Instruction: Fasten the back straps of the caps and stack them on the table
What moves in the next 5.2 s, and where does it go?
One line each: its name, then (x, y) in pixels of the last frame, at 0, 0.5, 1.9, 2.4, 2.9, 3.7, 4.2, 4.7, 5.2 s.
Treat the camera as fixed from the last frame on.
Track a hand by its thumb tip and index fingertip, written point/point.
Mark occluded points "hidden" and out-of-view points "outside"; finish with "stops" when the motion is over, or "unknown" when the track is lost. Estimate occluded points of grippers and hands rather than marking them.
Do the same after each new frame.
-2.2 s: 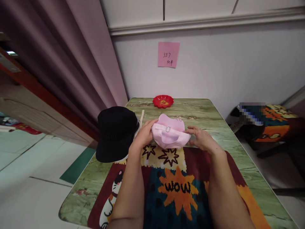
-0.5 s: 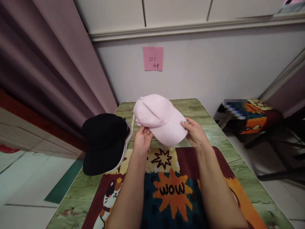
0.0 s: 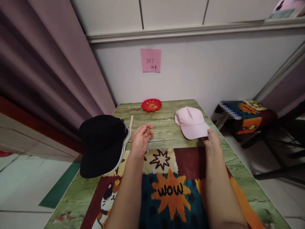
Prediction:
black baseball cap: (102, 144) (102, 144) (101, 141) (95, 140) (144, 124) (164, 125) (165, 140) (163, 139) (162, 141)
left hand: (147, 126)/(149, 126) (146, 125)/(147, 125) (110, 132)/(83, 129) (91, 131)/(81, 130) (135, 121)/(129, 116) (156, 135)/(155, 129) (158, 133)/(159, 127) (153, 133)/(153, 130) (158, 133)/(159, 130)
right hand: (206, 128)/(208, 127) (209, 124)/(209, 123) (188, 124)/(188, 124) (187, 124)/(186, 124) (175, 122)/(168, 120) (179, 119)/(176, 118) (169, 126)/(168, 127) (173, 123)/(173, 121) (165, 127)/(164, 128)

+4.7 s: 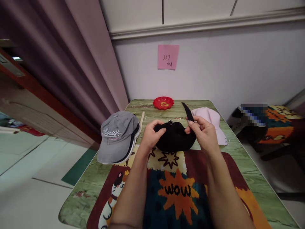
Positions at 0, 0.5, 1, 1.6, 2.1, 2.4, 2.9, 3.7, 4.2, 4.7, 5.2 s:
left hand: (165, 129)/(165, 127) (171, 130)/(172, 127) (177, 130)/(178, 125) (173, 127)/(172, 122) (174, 127)/(171, 121) (175, 127)/(172, 122) (176, 131)/(174, 125) (175, 132)/(174, 125) (176, 133)/(174, 126) (174, 127)/(170, 129) (169, 124)/(166, 127)
right hand: (188, 121)/(186, 120) (179, 125)/(177, 126) (178, 125)/(182, 132) (192, 119)/(188, 119) (182, 122)/(180, 125) (180, 123)/(179, 129) (179, 127)/(178, 133) (177, 128)/(177, 131) (176, 128)/(176, 132) (173, 131)/(174, 125) (173, 132)/(173, 127)

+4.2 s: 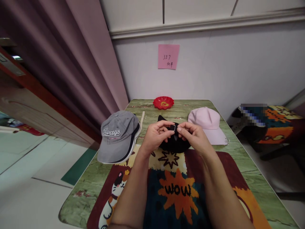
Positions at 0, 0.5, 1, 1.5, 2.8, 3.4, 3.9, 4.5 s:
left hand: (176, 132)/(174, 126) (175, 127)/(171, 129) (169, 124)/(167, 127) (165, 123)/(163, 126) (173, 129)/(170, 126) (176, 132)/(177, 127) (179, 132)/(178, 128) (179, 130)/(177, 126)
right hand: (176, 128)/(177, 132) (174, 131)/(174, 125) (174, 131)/(174, 126) (176, 132)/(171, 125) (181, 125)/(182, 128) (182, 125)/(183, 130) (181, 124)/(181, 129) (182, 122)/(182, 123)

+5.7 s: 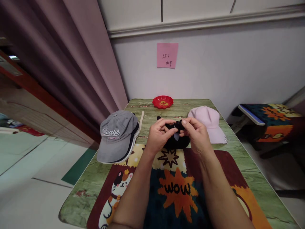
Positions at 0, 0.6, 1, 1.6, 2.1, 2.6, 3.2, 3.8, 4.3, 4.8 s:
black baseball cap: (176, 137) (176, 138) (176, 138) (176, 138) (172, 138) (170, 136) (169, 136) (170, 134) stops
left hand: (178, 129)/(176, 124) (174, 130)/(178, 125) (176, 132)/(180, 126) (175, 131)/(178, 127) (174, 129)/(171, 123) (165, 128)/(162, 120) (165, 128)/(168, 120) (165, 128)/(167, 126) (166, 127)/(164, 128) (160, 124)/(159, 126)
right hand: (181, 121)/(182, 126) (177, 123)/(181, 128) (177, 127)/(181, 131) (175, 129)/(180, 132) (172, 134)/(172, 125) (174, 130)/(174, 125) (174, 130)/(171, 125) (180, 124)/(180, 131) (180, 125)/(180, 132) (181, 130)/(179, 125)

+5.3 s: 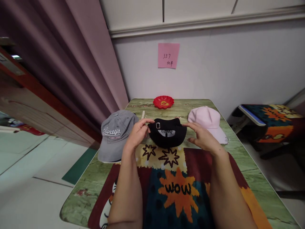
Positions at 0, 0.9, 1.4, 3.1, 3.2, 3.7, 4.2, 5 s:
black baseball cap: (167, 132) (176, 133) (184, 129) (210, 119) (210, 120) (209, 120) (209, 121) (206, 121)
left hand: (148, 127)/(154, 123) (157, 119)/(156, 116) (168, 129)/(169, 122) (165, 121)/(164, 122) (165, 121)/(164, 122) (165, 121)/(165, 122) (165, 121)/(164, 122) (144, 119)/(140, 117)
right hand: (190, 138)/(182, 125) (197, 116)/(195, 119) (201, 117)/(203, 116) (225, 128)/(235, 130) (224, 128)/(235, 131) (221, 129)/(231, 133) (216, 131)/(227, 128) (205, 130)/(221, 126)

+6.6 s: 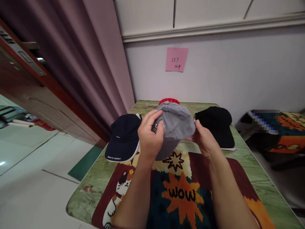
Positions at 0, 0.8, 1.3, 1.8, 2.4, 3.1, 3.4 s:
grey "Always" baseball cap: (172, 128) (189, 136) (185, 137) (186, 144) (181, 151) stops
right hand: (196, 119)/(188, 123) (209, 127)/(205, 121) (205, 123)/(209, 109) (212, 119)/(212, 114) (187, 125)/(187, 129) (186, 123)/(188, 132) (184, 124)/(186, 132)

